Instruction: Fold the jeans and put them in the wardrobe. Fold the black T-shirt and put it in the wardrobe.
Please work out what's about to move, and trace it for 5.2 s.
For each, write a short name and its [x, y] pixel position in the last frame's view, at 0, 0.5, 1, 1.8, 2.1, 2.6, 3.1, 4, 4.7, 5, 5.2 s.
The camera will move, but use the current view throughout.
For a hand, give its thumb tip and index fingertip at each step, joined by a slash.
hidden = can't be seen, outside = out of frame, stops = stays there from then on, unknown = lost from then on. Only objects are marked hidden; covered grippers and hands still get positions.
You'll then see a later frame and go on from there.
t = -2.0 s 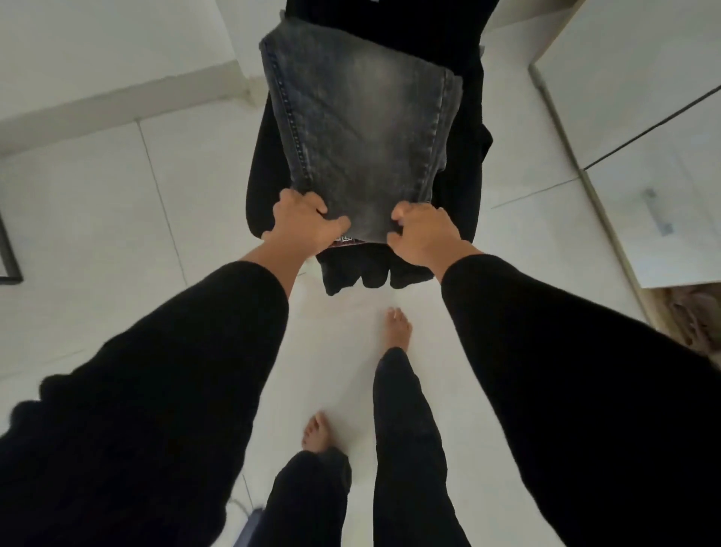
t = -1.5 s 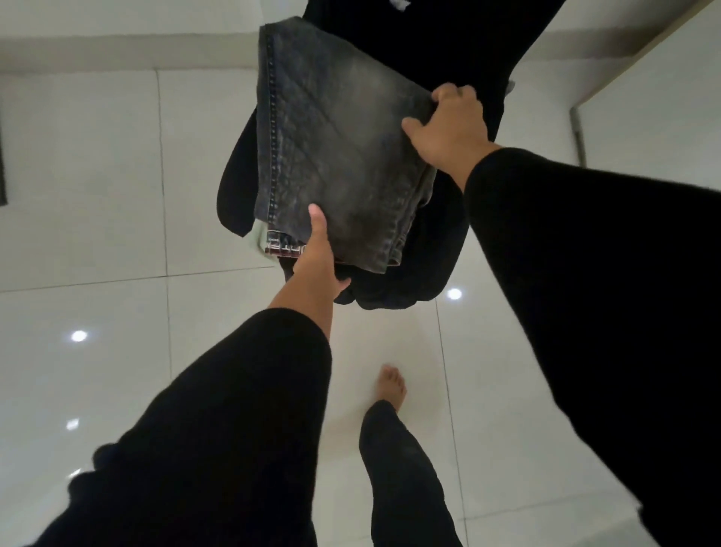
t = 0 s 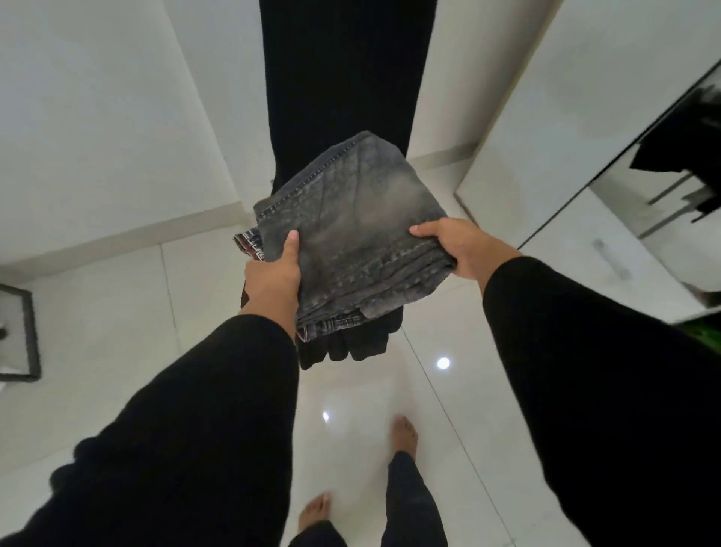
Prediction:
dark grey jeans: [351, 237] outside outside outside outside outside outside outside outside hidden hidden
left hand: [295, 222]/[280, 262] [690, 195]/[577, 214] outside outside outside outside outside outside outside/[640, 198] [461, 202]/[405, 196] [339, 169]/[307, 170]
right hand: [407, 233]/[412, 238] outside outside outside outside outside outside outside outside [643, 197]/[613, 203] [521, 179]/[518, 169]

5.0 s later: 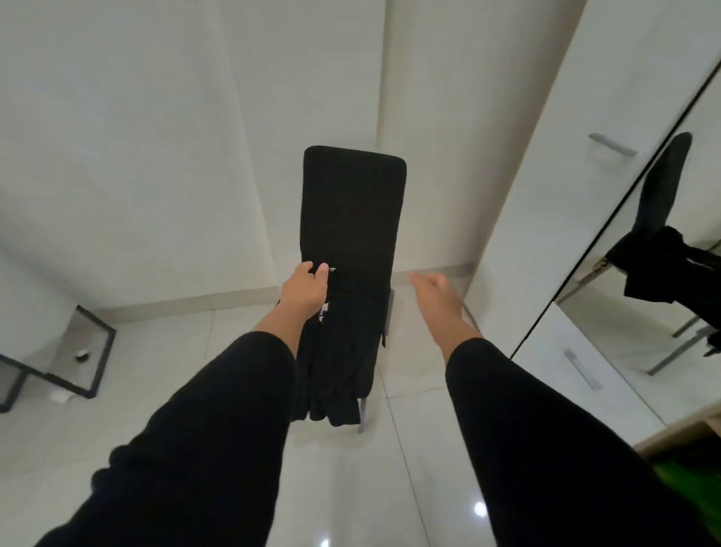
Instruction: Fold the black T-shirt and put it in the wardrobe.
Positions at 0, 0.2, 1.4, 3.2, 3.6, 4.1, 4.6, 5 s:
black T-shirt with white lettering: [336, 344] [336, 344] [327, 323] [277, 230] [300, 214] [317, 196] [326, 184] [318, 164]
left hand: [323, 265]/[310, 263] [280, 248]/[273, 249] [311, 257]/[309, 264] [253, 117]/[248, 125] [252, 105]/[254, 109] [260, 120]/[265, 118] [255, 97]/[255, 79] [271, 42]/[293, 53]
right hand: [414, 272]/[417, 277] [371, 261]/[384, 259] [339, 260]/[345, 256] [340, 169]/[350, 170] [376, 152]/[390, 157] unknown

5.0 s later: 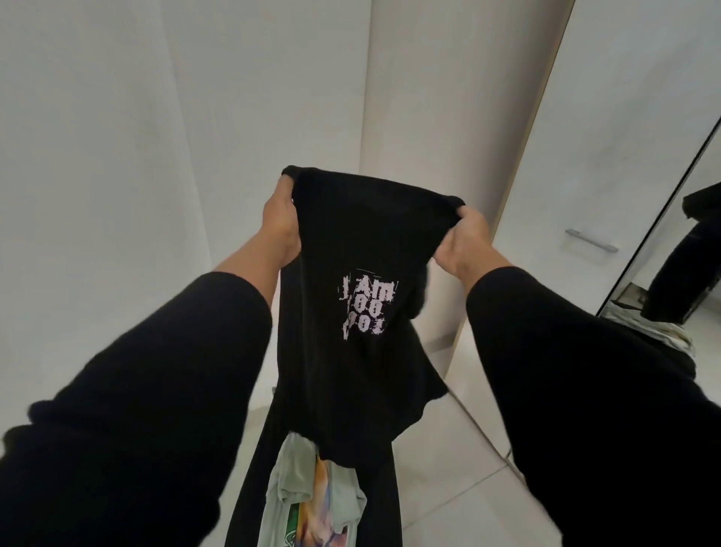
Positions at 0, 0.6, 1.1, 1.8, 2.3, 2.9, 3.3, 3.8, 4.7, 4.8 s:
black T-shirt with white lettering: [360, 314] [333, 363] [311, 346] [310, 264] [325, 259] [316, 289] [314, 278] [319, 289] [324, 312] [321, 344]
left hand: [298, 176]/[321, 185] [297, 198]/[318, 218] [286, 219]/[304, 230] [273, 184]/[289, 189] [287, 173]/[301, 178] [284, 177]/[294, 182] [274, 176]/[290, 181] [283, 181]/[299, 188] [286, 253]/[303, 261] [281, 289]/[297, 298]
right hand: [455, 210]/[436, 205] [383, 203]/[367, 245] [371, 233]/[358, 243] [382, 223]/[394, 225] [409, 205]/[417, 201] [405, 222]/[402, 225] [398, 185]/[380, 188] [375, 206]/[369, 208] [363, 261]/[355, 264] [360, 296]/[354, 302]

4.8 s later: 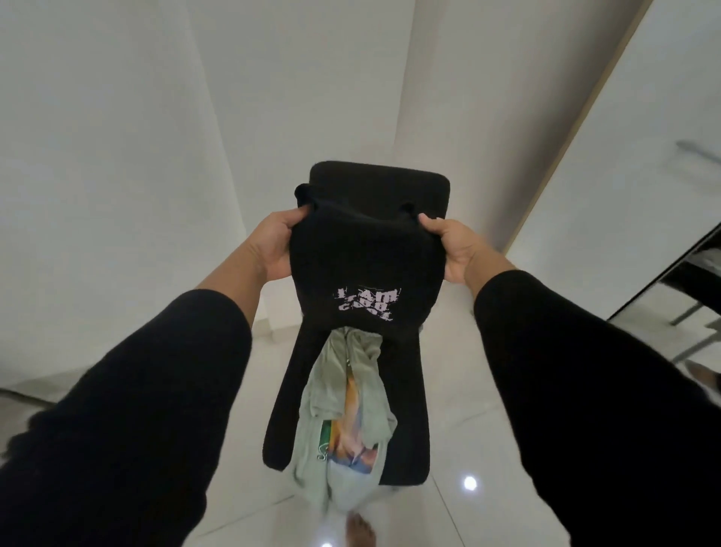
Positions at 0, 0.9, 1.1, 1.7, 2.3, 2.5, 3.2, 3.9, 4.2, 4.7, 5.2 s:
black T-shirt with white lettering: [366, 280] [344, 448] [344, 425] [342, 419] [342, 422] [341, 420] [337, 422] [329, 417] [354, 384] [523, 389] outside
left hand: [316, 208]/[335, 220] [303, 390]/[317, 396] [308, 355]/[319, 356] [294, 372]/[281, 371] [313, 463]/[317, 475] [317, 457]/[321, 473] [326, 455]/[329, 453] [294, 427]/[304, 421] [308, 389]/[319, 385] [454, 349]/[472, 354] outside
right hand: [414, 221]/[404, 228] [386, 392]/[394, 389] [381, 357]/[390, 356] [381, 365]/[398, 354] [387, 387]/[401, 389] [380, 376]/[393, 380] [373, 374]/[375, 380] [370, 366]/[360, 367] [411, 339]/[399, 335] [635, 390]/[626, 371] outside

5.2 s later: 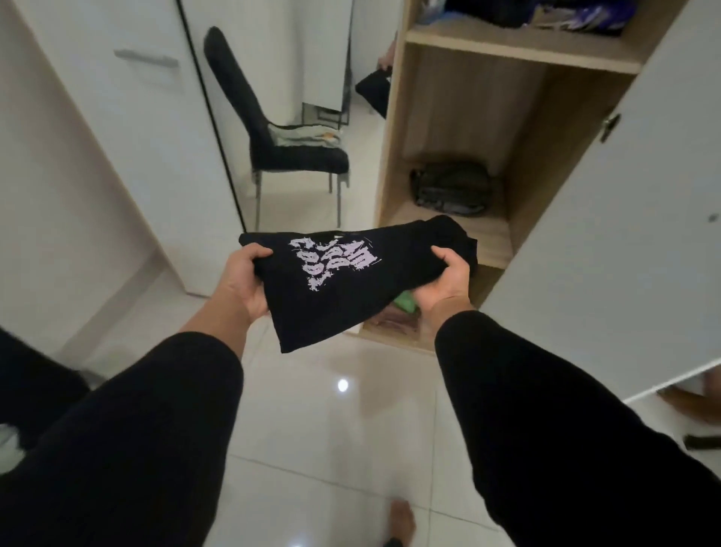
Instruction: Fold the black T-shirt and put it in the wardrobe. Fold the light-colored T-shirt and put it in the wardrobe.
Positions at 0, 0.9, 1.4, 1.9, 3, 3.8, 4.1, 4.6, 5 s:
black T-shirt with white lettering: [349, 273] [457, 199] [448, 225] [445, 231] [446, 229] stops
left hand: [278, 256]/[296, 248] [431, 177]/[430, 180] [420, 211]/[414, 207] [415, 219]/[411, 205] [432, 211]/[415, 206] [430, 202]/[417, 190] [424, 179]/[405, 167] [293, 249]/[265, 249] [31, 448]/outside
right hand: [425, 251]/[419, 239] [501, 197]/[495, 194] [480, 230]/[477, 231] [477, 236]/[504, 226] [450, 219]/[460, 211] [458, 207]/[473, 200] [468, 187]/[486, 190] [373, 225]/[380, 226] [174, 334]/[193, 316]

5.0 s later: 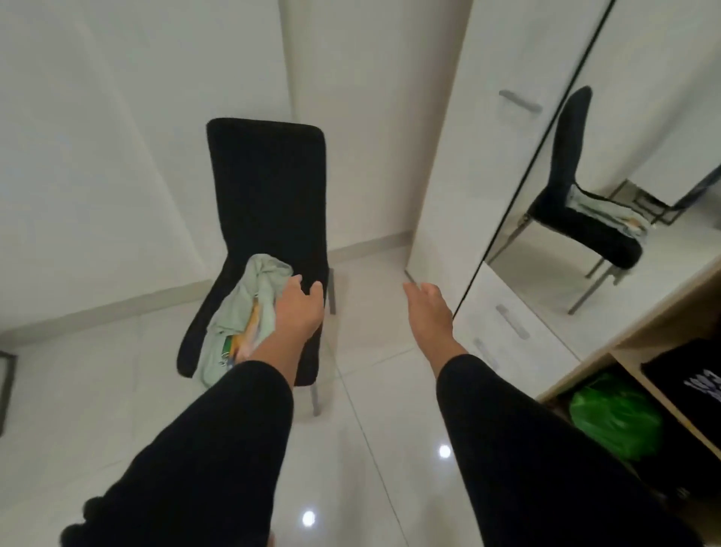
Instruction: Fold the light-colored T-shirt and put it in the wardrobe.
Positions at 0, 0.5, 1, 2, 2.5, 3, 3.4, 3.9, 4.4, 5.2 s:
pale green Nevada T-shirt: [242, 321] [242, 321] [242, 321] [253, 323] [241, 309] [189, 249] [158, 183] [169, 185] [156, 175] [118, 178]
left hand: [316, 282]/[298, 277] [165, 264]/[158, 264] [212, 246]/[212, 254] [247, 264]/[248, 267] [226, 246]/[229, 250] [164, 158]/[174, 170] [103, 60]/[114, 68] [65, 64]/[84, 67] [60, 79]/[67, 62] [67, 36]/[86, 68]
right hand: [409, 281]/[421, 280] [243, 262]/[263, 261] [254, 258]/[267, 259] [255, 275]/[257, 279] [266, 267]/[272, 270] [267, 188]/[271, 193] [261, 105]/[260, 112] [282, 99]/[269, 92] [283, 93]/[285, 87] [212, 71]/[209, 79]

